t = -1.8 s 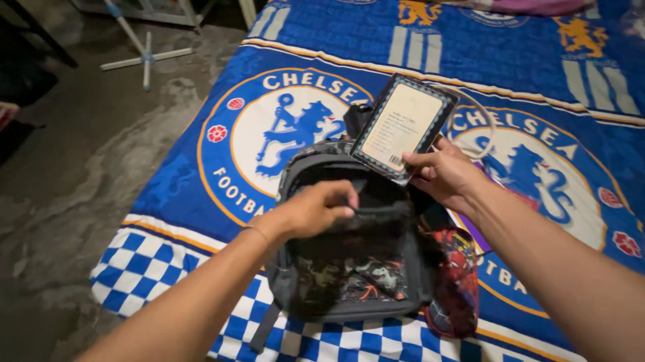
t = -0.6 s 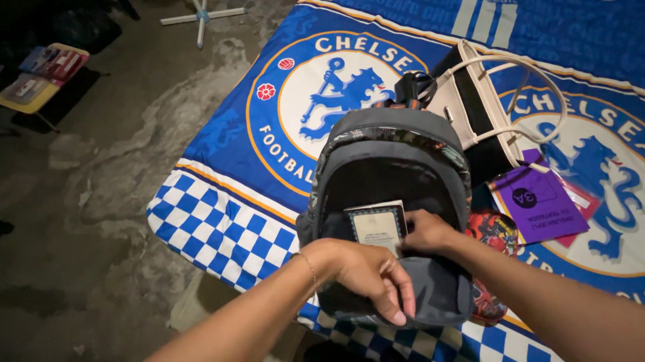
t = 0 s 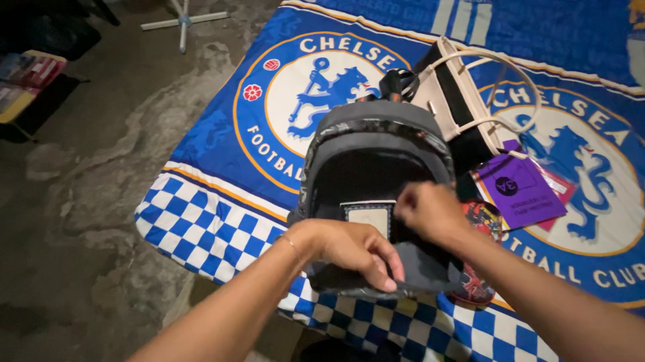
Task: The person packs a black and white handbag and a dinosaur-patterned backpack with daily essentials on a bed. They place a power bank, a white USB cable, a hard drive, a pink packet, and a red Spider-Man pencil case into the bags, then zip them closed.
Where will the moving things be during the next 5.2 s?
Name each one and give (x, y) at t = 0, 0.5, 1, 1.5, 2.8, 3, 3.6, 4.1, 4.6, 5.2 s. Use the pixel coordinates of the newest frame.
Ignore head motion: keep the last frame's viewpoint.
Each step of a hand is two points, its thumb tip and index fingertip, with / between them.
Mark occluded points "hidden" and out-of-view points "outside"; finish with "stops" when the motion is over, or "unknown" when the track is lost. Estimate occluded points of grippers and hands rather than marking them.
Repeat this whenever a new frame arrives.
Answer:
grey dinosaur-patterned backpack: (377, 196) (372, 204) (377, 200) (365, 183) (365, 183) (365, 183) (365, 183) (365, 183) (366, 199) (367, 200)
pink packet in clear plastic: (555, 193) (555, 193) (555, 193) (555, 193) (584, 218) (572, 211) (528, 203) (467, 173) (448, 145) (443, 140)
left hand: (386, 289)/(396, 285) (381, 229)/(398, 224) (396, 254)/(384, 258) (520, 186)/(512, 159) (563, 210)/(559, 202) (550, 203)/(552, 203) (502, 206)/(501, 217) (438, 179)/(433, 189) (358, 148)/(350, 121) (360, 174)/(362, 165)
right hand: (404, 211)/(404, 206) (449, 237)/(454, 231) (455, 257)/(462, 237) (526, 247)/(527, 242) (587, 221)/(568, 224) (596, 225)/(585, 232) (564, 209)/(549, 195) (484, 198)/(488, 161) (462, 162)/(466, 147) (473, 149)/(481, 132)

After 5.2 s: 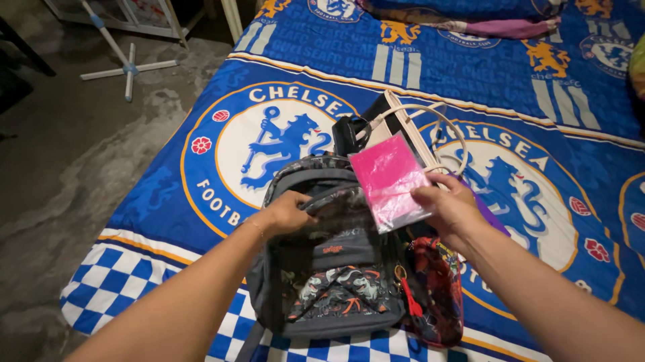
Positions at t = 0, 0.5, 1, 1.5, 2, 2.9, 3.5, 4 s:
grey dinosaur-patterned backpack: (328, 246) (327, 249) (327, 256) (332, 259) (332, 251) (333, 252) (333, 254) (329, 244)
pink packet in clear plastic: (391, 183) (373, 176) (332, 273) (322, 291) (333, 275) hidden hidden hidden
left hand: (317, 222)/(318, 213) (320, 283)/(319, 280) (325, 343)/(313, 339) (323, 357)/(305, 351) (321, 322)/(321, 320) (315, 202)/(307, 186) (355, 232)/(364, 193) (397, 246)/(393, 238)
right hand: (418, 191)/(423, 175) (406, 167)/(401, 149) (341, 241)/(333, 226) (333, 297)/(333, 286) (338, 263)/(337, 233) (398, 288)/(413, 291) (401, 266)/(413, 280) (437, 234)/(422, 245)

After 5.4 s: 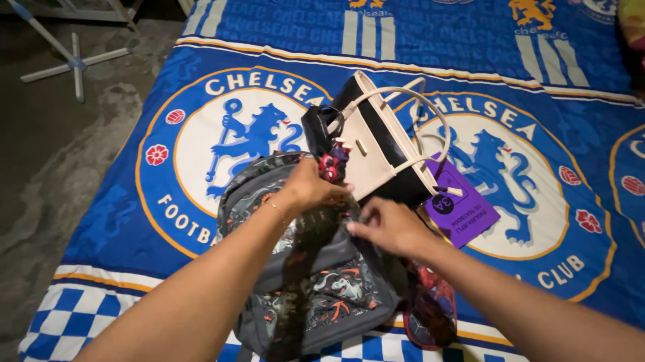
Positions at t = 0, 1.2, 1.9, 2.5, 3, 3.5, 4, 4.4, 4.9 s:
grey dinosaur-patterned backpack: (312, 253) (308, 257) (306, 261) (304, 266) (306, 257) (307, 257) (311, 250) (320, 244) (311, 251)
left hand: (354, 190)/(341, 187) (289, 174)/(283, 169) (231, 215)/(228, 217) (224, 247)/(230, 243) (228, 279)/(237, 275) (234, 297)/(243, 289) (237, 251)/(228, 252) (244, 268)/(242, 276) (239, 232)/(242, 227)
right hand: (354, 230)/(371, 223) (319, 202)/(320, 176) (318, 190)/(320, 177) (257, 223)/(261, 210) (258, 223)/(267, 208) (256, 230)/(262, 217) (264, 236)/(271, 220) (269, 236)/(276, 220) (268, 252)/(279, 232)

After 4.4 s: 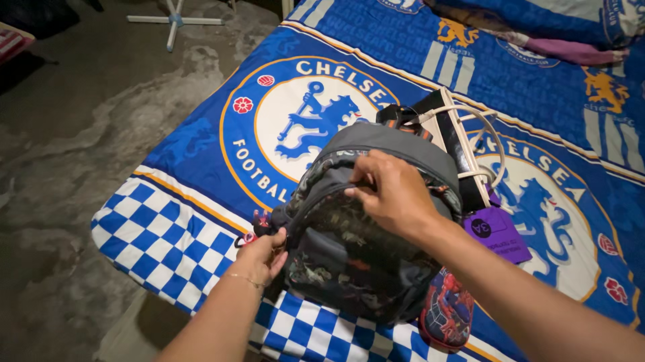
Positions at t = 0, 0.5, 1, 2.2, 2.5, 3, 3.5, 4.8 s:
grey dinosaur-patterned backpack: (371, 226) (364, 228) (367, 232) (368, 240) (357, 237) (364, 236) (370, 238) (377, 207)
red Spider-Man pencil case: (448, 307) (448, 307) (448, 307) (448, 307) (448, 307) (448, 307) (448, 307) (459, 295)
left hand: (286, 231)/(281, 237) (295, 196)/(297, 194) (295, 177)/(284, 180) (349, 206)/(330, 173) (337, 200)/(325, 181) (386, 218)/(375, 193) (362, 202)/(353, 194) (441, 249)/(433, 216)
right hand: (350, 195)/(360, 184) (350, 204)/(364, 193) (346, 213)/(360, 197) (342, 160)/(348, 157) (386, 162)/(391, 164) (444, 195)/(445, 204) (431, 253)/(432, 266) (449, 324)/(440, 320)

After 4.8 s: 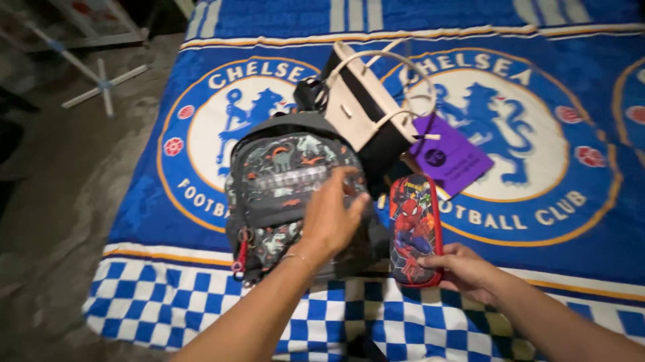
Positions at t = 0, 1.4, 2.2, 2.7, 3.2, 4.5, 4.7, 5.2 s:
red Spider-Man pencil case: (415, 230) (340, 249) (347, 240) (338, 242) (338, 258) (290, 204) (285, 197) (295, 199)
left hand: (366, 199)/(350, 171) (366, 256)/(387, 176) (369, 244)/(378, 164) (370, 241)/(369, 158) (365, 221)/(355, 177) (273, 134)/(306, 147) (261, 140)/(294, 146) (259, 136)/(291, 153)
right hand: (421, 259)/(418, 258) (402, 167)/(381, 180) (424, 148)/(427, 135) (428, 137)/(434, 128) (380, 176)/(386, 179) (362, 204)/(357, 207) (352, 228)/(344, 230) (340, 189)/(340, 174)

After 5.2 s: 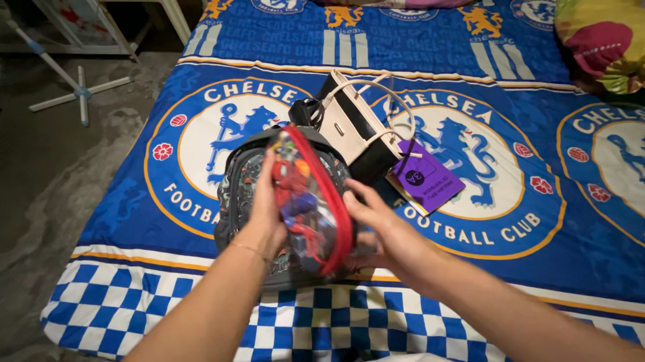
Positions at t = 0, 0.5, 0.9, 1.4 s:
red Spider-Man pencil case: (310, 201) (337, 216) (337, 214) (328, 204)
left hand: (268, 148)/(296, 166) (350, 189)/(310, 162) (339, 185)/(305, 166) (298, 175)/(295, 191)
right hand: (351, 194)/(344, 184) (342, 220)/(351, 182) (348, 214)/(339, 184) (362, 211)/(343, 191)

